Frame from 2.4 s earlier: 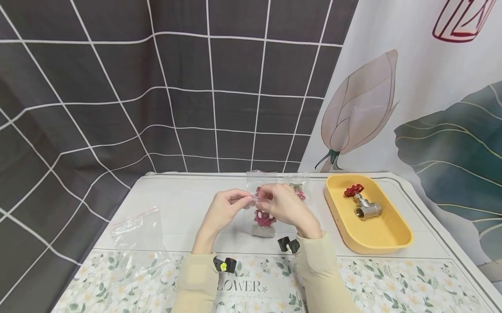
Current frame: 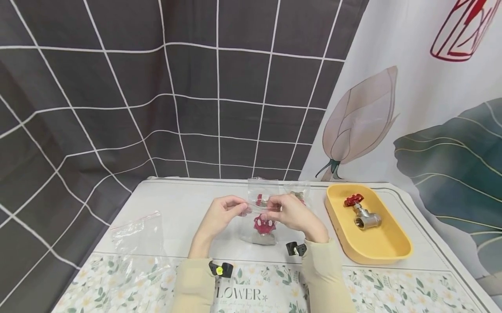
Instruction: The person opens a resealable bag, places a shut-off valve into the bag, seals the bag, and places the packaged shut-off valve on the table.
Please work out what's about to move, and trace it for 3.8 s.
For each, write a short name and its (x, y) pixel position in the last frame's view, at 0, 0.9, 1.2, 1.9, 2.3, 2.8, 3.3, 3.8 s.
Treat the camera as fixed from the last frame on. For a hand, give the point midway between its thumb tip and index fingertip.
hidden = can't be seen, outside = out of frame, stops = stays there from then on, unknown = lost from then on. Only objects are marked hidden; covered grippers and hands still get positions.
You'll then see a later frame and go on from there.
left hand: (250, 206) (250, 206) (248, 206) (247, 204) (247, 204) (247, 204) (247, 204) (261, 217)
right hand: (269, 217) (273, 218) (273, 218) (277, 218) (280, 216) (285, 215) (282, 212) (281, 207)

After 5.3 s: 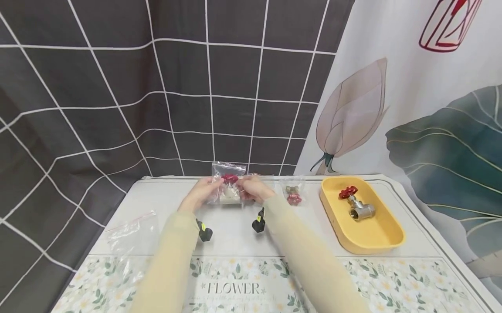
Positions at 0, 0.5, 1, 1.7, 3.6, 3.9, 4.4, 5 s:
large clear resealable bag: (133, 246) (133, 246) (133, 246) (133, 246) hidden (175, 245) (212, 244) (250, 233)
left hand: (226, 181) (223, 187) (223, 188) (206, 188) unknown
right hand: (238, 185) (234, 191) (234, 191) (230, 185) (197, 217) (210, 209) (231, 201) (261, 205)

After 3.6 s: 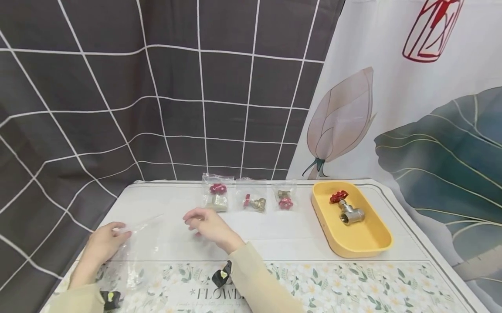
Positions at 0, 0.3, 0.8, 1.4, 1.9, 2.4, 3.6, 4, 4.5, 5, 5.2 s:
large clear resealable bag: hidden (162, 247) (198, 244) (235, 233) (253, 221) (253, 219) (254, 217) (254, 218) (247, 218) (249, 219) (251, 219)
right hand: (188, 221) (201, 212) (222, 204) (252, 208) (268, 199) (272, 199) (275, 199) (273, 200) stops

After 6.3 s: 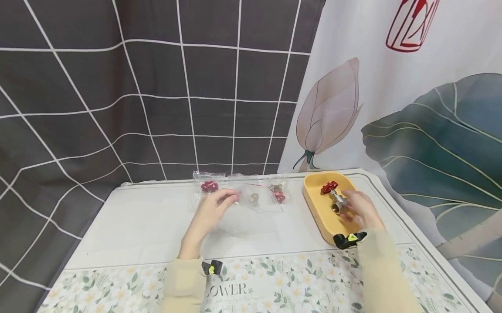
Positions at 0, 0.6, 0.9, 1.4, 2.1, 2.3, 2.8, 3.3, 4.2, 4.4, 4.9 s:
large silver valve with red handwheel: (336, 198) (335, 197) (333, 196) (330, 194) (326, 193) (325, 193) (326, 178) (315, 168) (273, 176) (267, 175) (267, 176)

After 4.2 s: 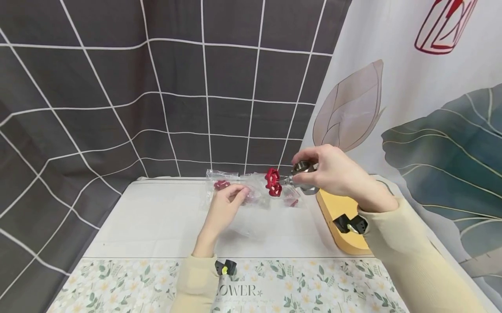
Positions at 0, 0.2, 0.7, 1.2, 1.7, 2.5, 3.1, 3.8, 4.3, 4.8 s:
large clear resealable bag: (260, 209) (260, 209) (261, 210) (261, 213) (258, 217) (257, 219) (255, 218) (255, 210) (255, 205) (262, 208)
large silver valve with red handwheel: (291, 179) (285, 178) (283, 179) (272, 184) (261, 193) (260, 202) (260, 202) (252, 217) (252, 216) (261, 218)
left hand: (252, 191) (253, 192) (254, 192) (264, 193) (268, 194) (265, 189) (259, 184) (252, 182) (250, 183) (251, 191)
right hand: (297, 174) (291, 173) (288, 176) (278, 182) (264, 192) (258, 180) (257, 178) (271, 193) (280, 190) (287, 194)

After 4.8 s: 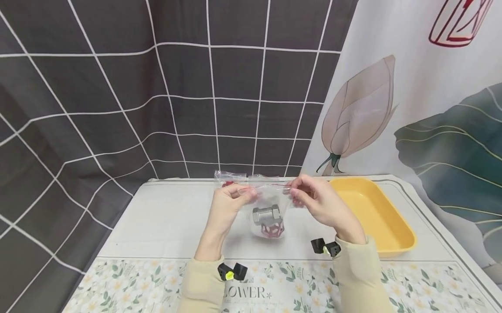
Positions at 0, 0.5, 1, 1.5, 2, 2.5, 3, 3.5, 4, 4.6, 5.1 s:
left hand: (258, 192) (261, 201) (261, 205) (251, 201) (257, 201) (248, 201) (253, 201) (256, 210) (255, 207) (260, 206) (255, 204)
right hand: (295, 195) (296, 201) (294, 202) (290, 195) (288, 204) (290, 203) (290, 203) (292, 199) stops

